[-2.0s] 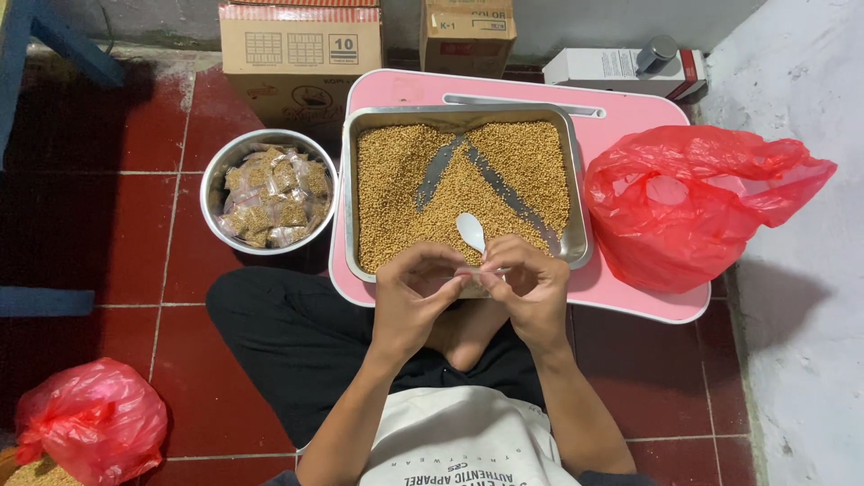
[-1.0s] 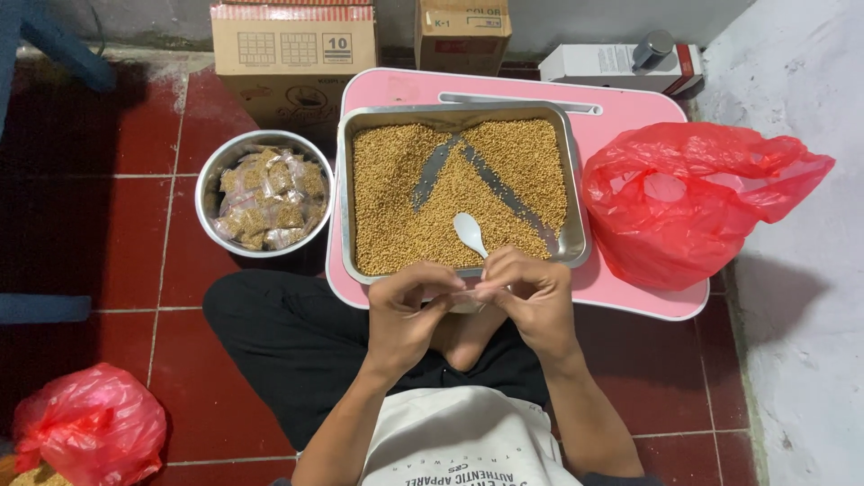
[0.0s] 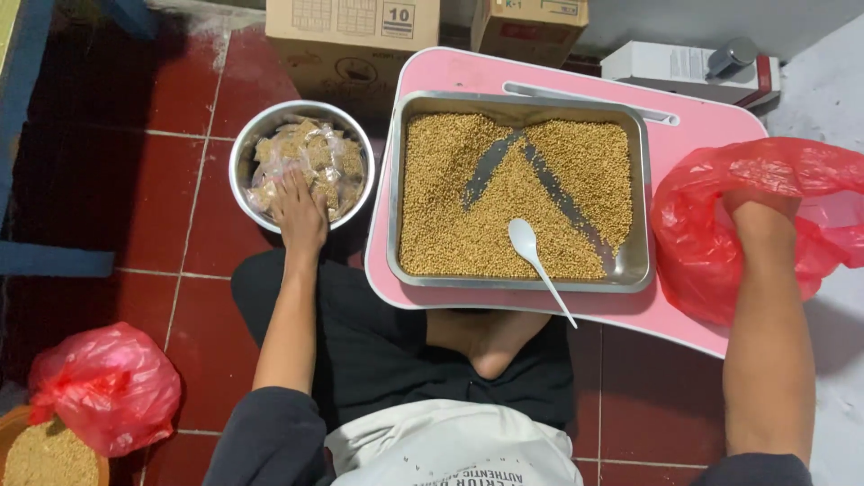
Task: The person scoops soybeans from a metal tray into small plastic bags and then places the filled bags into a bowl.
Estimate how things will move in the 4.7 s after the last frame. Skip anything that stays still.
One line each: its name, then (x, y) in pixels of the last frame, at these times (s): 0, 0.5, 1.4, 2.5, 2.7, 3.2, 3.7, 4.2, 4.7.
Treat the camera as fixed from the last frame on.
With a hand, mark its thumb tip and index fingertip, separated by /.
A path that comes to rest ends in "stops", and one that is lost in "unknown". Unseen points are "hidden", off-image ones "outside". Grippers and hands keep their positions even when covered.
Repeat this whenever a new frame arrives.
white plastic spoon: (537, 265) (537, 265) (537, 265) (537, 265) (537, 265) (537, 265) (535, 264) (536, 199) (490, 164)
small clear plastic bag: hidden hidden (602, 281) (574, 316) (572, 320) (535, 340) (466, 288) (420, 295) (419, 306)
left hand: (320, 192)/(296, 168) (317, 192)/(275, 177) (410, 314)/(432, 313) (566, 344)/(587, 332) (569, 344)/(583, 341) (525, 359)/(559, 353) (475, 307)/(472, 269) (433, 306)/(423, 271) (435, 319)/(422, 285)
right hand: (712, 153)/(713, 156) (766, 196)/(772, 183) (607, 305)/(615, 308) (558, 323)/(558, 315) (553, 316)/(550, 308) (520, 334)/(516, 333) (539, 280)/(544, 275) (542, 210)/(548, 210) (495, 152)/(501, 157)

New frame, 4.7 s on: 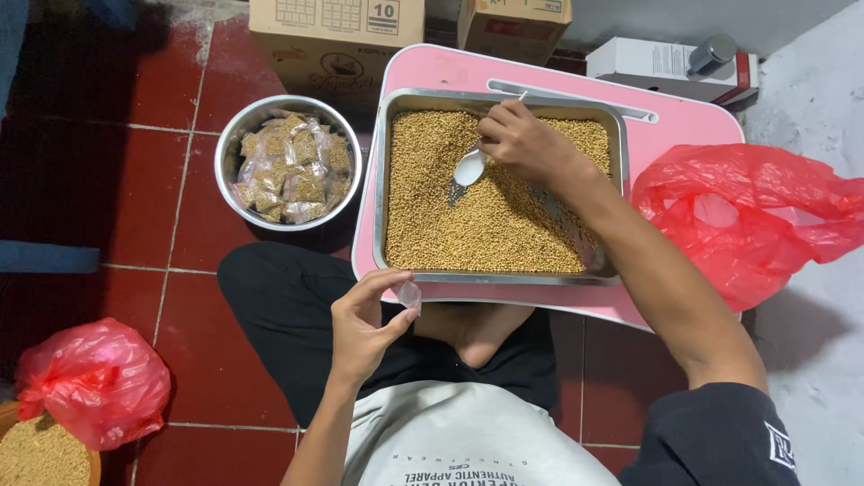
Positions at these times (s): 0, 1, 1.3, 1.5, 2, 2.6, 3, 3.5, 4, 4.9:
white plastic spoon: (478, 157) (511, 186) (548, 198) (561, 203) (574, 212) (543, 241) (525, 244) stops
small clear plastic bag: (408, 296) (452, 239) (491, 232) (505, 231) (522, 230) (473, 230) (498, 249) (500, 263) (505, 271) (267, 202)
left hand: (423, 308)/(411, 275) (467, 245)/(452, 197) (501, 238)/(489, 183) (516, 238)/(502, 179) (535, 236)/(522, 182) (497, 237)/(469, 176) (502, 276)/(508, 207) (505, 261)/(496, 231) (507, 273)/(512, 246) (286, 202)/(282, 199)
right hand: (483, 144)/(489, 150) (526, 173)/(513, 178) (561, 182)/(548, 189) (573, 181)/(562, 194) (576, 196)/(581, 206) (544, 261)/(545, 243) (505, 261)/(509, 221) (506, 260)/(512, 253) (508, 273)/(514, 276) (739, 182)/(742, 186)

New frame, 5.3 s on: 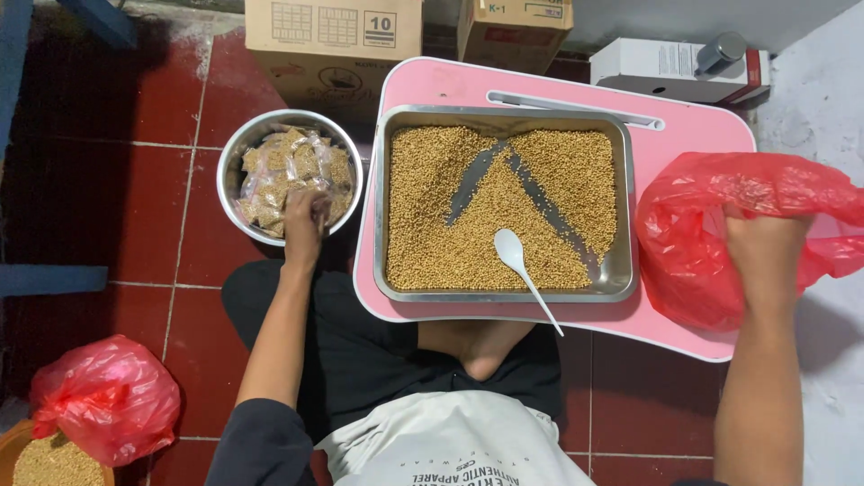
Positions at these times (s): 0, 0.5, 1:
empty small clear plastic bag: hidden (700, 278) (545, 290)
left hand: (315, 211)/(324, 195) (294, 227)/(297, 223) (543, 340)/(547, 321)
right hand: (753, 207)/(770, 201) (714, 298)/(722, 297) (544, 314)/(560, 302)

